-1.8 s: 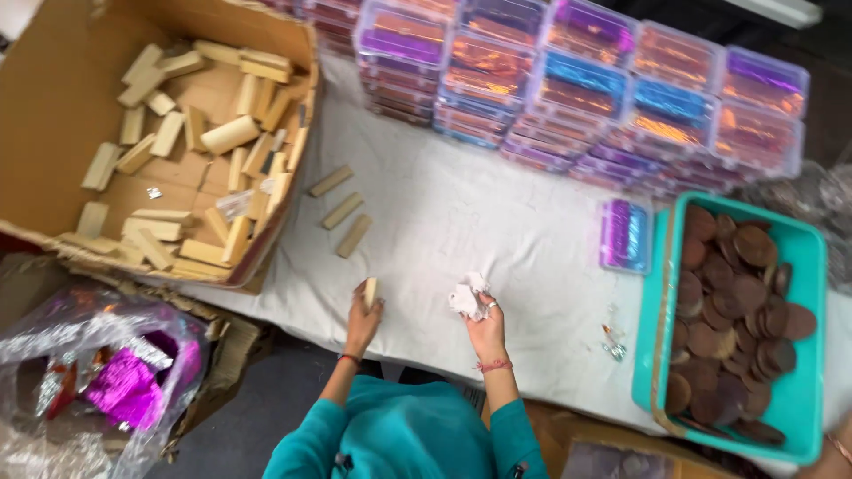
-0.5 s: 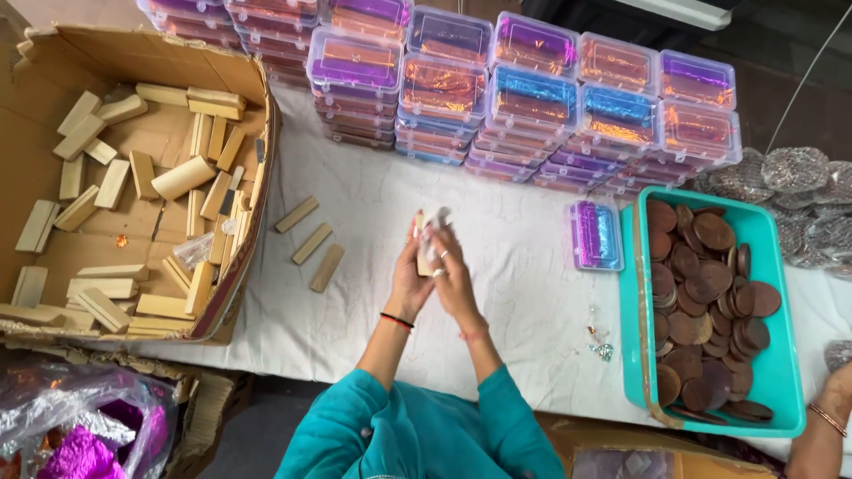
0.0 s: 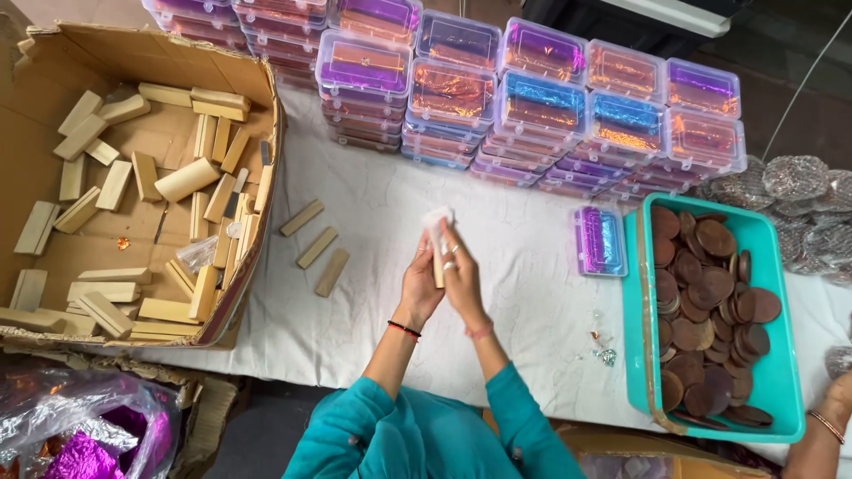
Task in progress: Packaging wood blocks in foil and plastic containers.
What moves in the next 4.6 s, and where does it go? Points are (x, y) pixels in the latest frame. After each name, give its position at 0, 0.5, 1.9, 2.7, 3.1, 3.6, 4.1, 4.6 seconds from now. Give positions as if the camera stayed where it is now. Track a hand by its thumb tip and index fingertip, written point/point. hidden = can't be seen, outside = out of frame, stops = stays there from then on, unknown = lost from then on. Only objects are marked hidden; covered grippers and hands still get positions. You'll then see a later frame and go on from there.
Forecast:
white wiping cloth: (438, 224) (417, 250) (415, 260) (445, 230) (445, 233) (461, 223) (464, 224) (447, 255)
pale wood block: (438, 263) (414, 236) (407, 239) (437, 269) (435, 272) (442, 258) (443, 246) (431, 251)
left hand: (428, 246)/(433, 225) (410, 238)/(415, 216) (392, 235)/(400, 212) (428, 246)/(445, 235) (427, 245)/(440, 230) (432, 242)/(449, 226) (433, 239)/(449, 224) (414, 234)/(423, 210)
right hand: (449, 252)/(445, 222) (429, 283)/(420, 248) (428, 297)/(421, 260) (441, 266)/(443, 231) (444, 262)/(447, 229) (450, 259)/(453, 227) (445, 258)/(469, 223) (436, 275)/(447, 238)

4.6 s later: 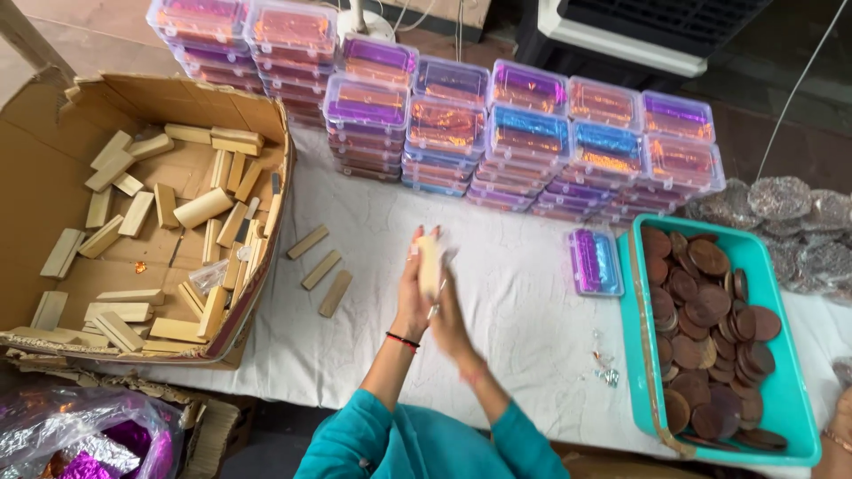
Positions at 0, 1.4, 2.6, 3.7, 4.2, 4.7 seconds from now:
white wiping cloth: (443, 266) (430, 279) (464, 239) (424, 261) (415, 272) (422, 257)
left hand: (413, 250)/(421, 228) (419, 256)/(418, 233) (435, 256)/(446, 236) (410, 252)/(433, 237) (423, 256)/(442, 258) (427, 254)/(446, 242)
right hand: (433, 285)/(443, 252) (412, 323)/(431, 278) (442, 267)/(457, 234) (424, 287)/(431, 254) (426, 311)/(417, 276) (433, 300)/(422, 261)

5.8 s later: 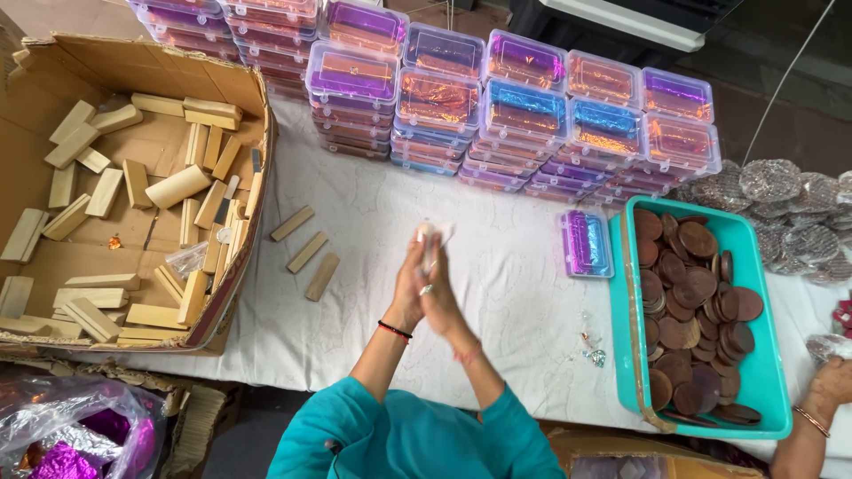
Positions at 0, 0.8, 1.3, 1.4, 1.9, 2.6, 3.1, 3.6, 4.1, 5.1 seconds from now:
white wiping cloth: (437, 236) (436, 222) (434, 225) (449, 218) (450, 231) (404, 261) (408, 255) (457, 228) (443, 230) (419, 256)
pale wood block: (425, 237) (429, 248) (431, 255) (431, 256) (434, 257) (414, 233) (422, 233) (446, 260) (434, 254) (409, 243)
left hand: (421, 242)/(428, 226) (424, 243)/(434, 225) (415, 242)/(425, 223) (427, 240)/(435, 219) (422, 245)/(441, 233) (403, 234)/(415, 217) (412, 239)/(426, 222) (444, 250)/(445, 234) (434, 243)/(441, 229) (403, 236)/(417, 222)
right hand: (422, 266)/(444, 235) (416, 262)/(431, 225) (419, 261)/(433, 226) (427, 250)/(446, 217) (439, 253)/(453, 224) (404, 295)/(411, 257) (407, 291)/(415, 250) (462, 237)/(456, 230) (445, 255)/(450, 223) (420, 283)/(423, 256)

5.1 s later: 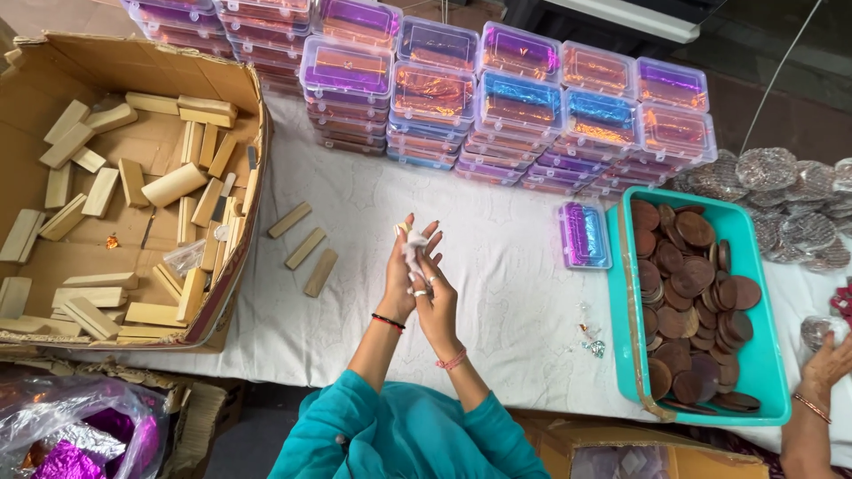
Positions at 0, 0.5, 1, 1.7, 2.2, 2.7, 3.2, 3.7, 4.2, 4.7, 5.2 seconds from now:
white wiping cloth: (414, 250) (429, 276) (480, 276) (412, 244) (395, 245) (447, 253) (433, 252) (417, 250) (401, 266) (409, 263) (415, 261)
pale wood block: (403, 237) (417, 260) (473, 274) (479, 279) stops
pale wood block: (319, 273) (319, 273) (324, 266) (418, 226) (404, 233) (424, 248) (426, 262) (413, 236) (408, 234) (412, 237) (417, 233)
left hand: (397, 230)/(412, 216) (402, 241)/(415, 233) (326, 281)/(321, 254) (394, 231)/(413, 211) (372, 227)/(404, 216) (416, 233)/(430, 215) (407, 232)/(432, 223) (406, 235)/(425, 220) (397, 234)/(399, 207) (404, 244)/(394, 211) (398, 238)/(403, 213)
right hand: (415, 277)/(418, 249) (423, 279)/(427, 258) (486, 288)/(483, 271) (399, 275)/(406, 237) (401, 293)/(393, 258) (452, 259)/(457, 232) (436, 255)/(437, 217) (432, 272)/(429, 250) (420, 295)/(410, 271) (427, 284)/(420, 257) (421, 275)/(426, 246)

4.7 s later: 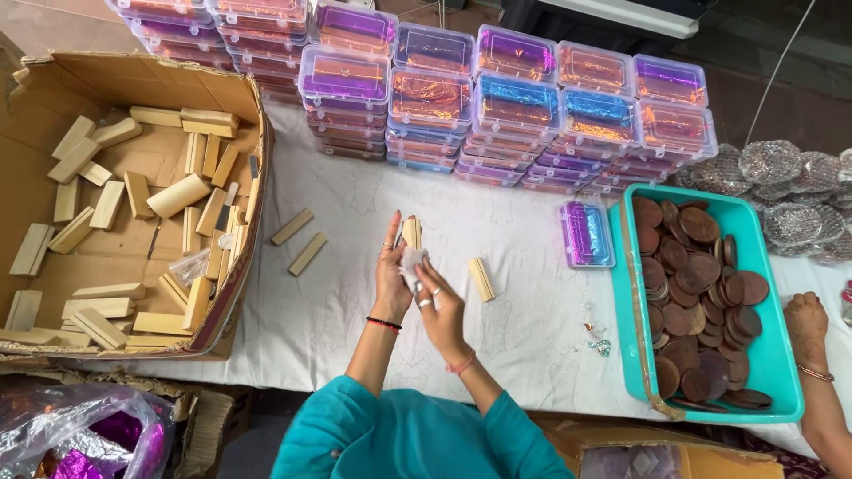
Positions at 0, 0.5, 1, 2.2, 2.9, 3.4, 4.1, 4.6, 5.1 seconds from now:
white wiping cloth: (411, 263) (417, 261) (410, 265) (453, 234) (441, 235) (430, 263) (428, 290) (462, 298) (488, 305)
pale wood block: (411, 238) (415, 235) (413, 236) (439, 249) (432, 237) (425, 246) (416, 257) (403, 257) (420, 279)
left hand: (406, 245)/(396, 211) (401, 238)/(405, 213) (400, 235)/(406, 213) (448, 255)/(422, 223) (429, 243)/(439, 220) (424, 249)/(440, 242) (409, 244)/(431, 231) (395, 253)/(404, 238) (404, 259)/(418, 258)
right hand: (430, 285)/(423, 257) (423, 276)/(428, 246) (422, 284)/(417, 250) (456, 239)/(449, 225) (440, 241)/(450, 211) (433, 236)/(439, 201) (430, 290)/(422, 264) (417, 296)/(408, 268) (478, 297)/(489, 290)

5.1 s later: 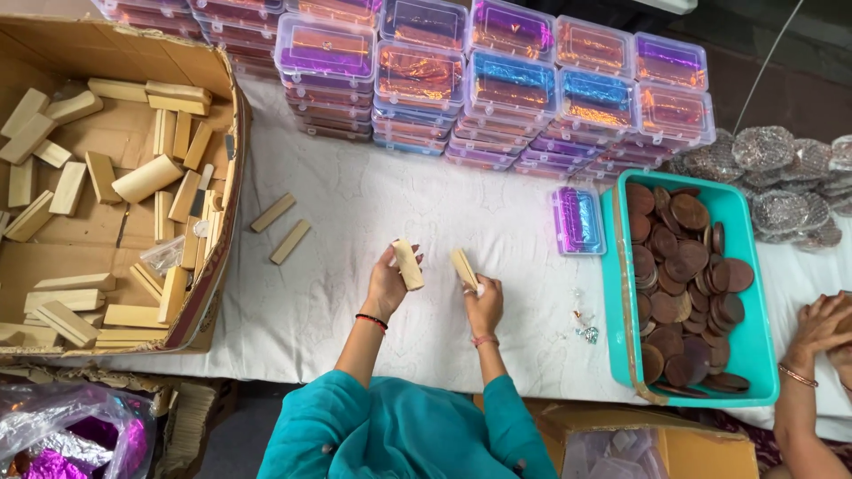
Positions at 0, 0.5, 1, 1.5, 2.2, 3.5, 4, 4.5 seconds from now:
white wiping cloth: (477, 289) (431, 286) (470, 284) (445, 272) (401, 249) (456, 207) (406, 255) (388, 259)
pale wood block: (465, 270) (420, 262) (454, 253) (489, 256) (492, 265) stops
pale wood block: (407, 265) (412, 265) (451, 256) (487, 259) (489, 268) stops
pale wood block: (290, 241) (290, 241) (290, 241) (298, 217) (426, 221) (448, 253) (404, 229) (389, 231)
left hand: (391, 245)/(405, 243) (403, 251)/(408, 239) (377, 235)/(360, 218) (304, 231)/(279, 208) (387, 225)/(417, 218) (437, 243)/(441, 219) (396, 225)/(413, 210) (380, 223)/(392, 204)
right hand: (467, 281)/(478, 274) (420, 283)/(422, 273) (454, 274)/(463, 264) (500, 250)/(520, 243) (400, 255)/(393, 222) (465, 216)/(458, 198) (398, 280)/(394, 250) (395, 291)/(384, 261)

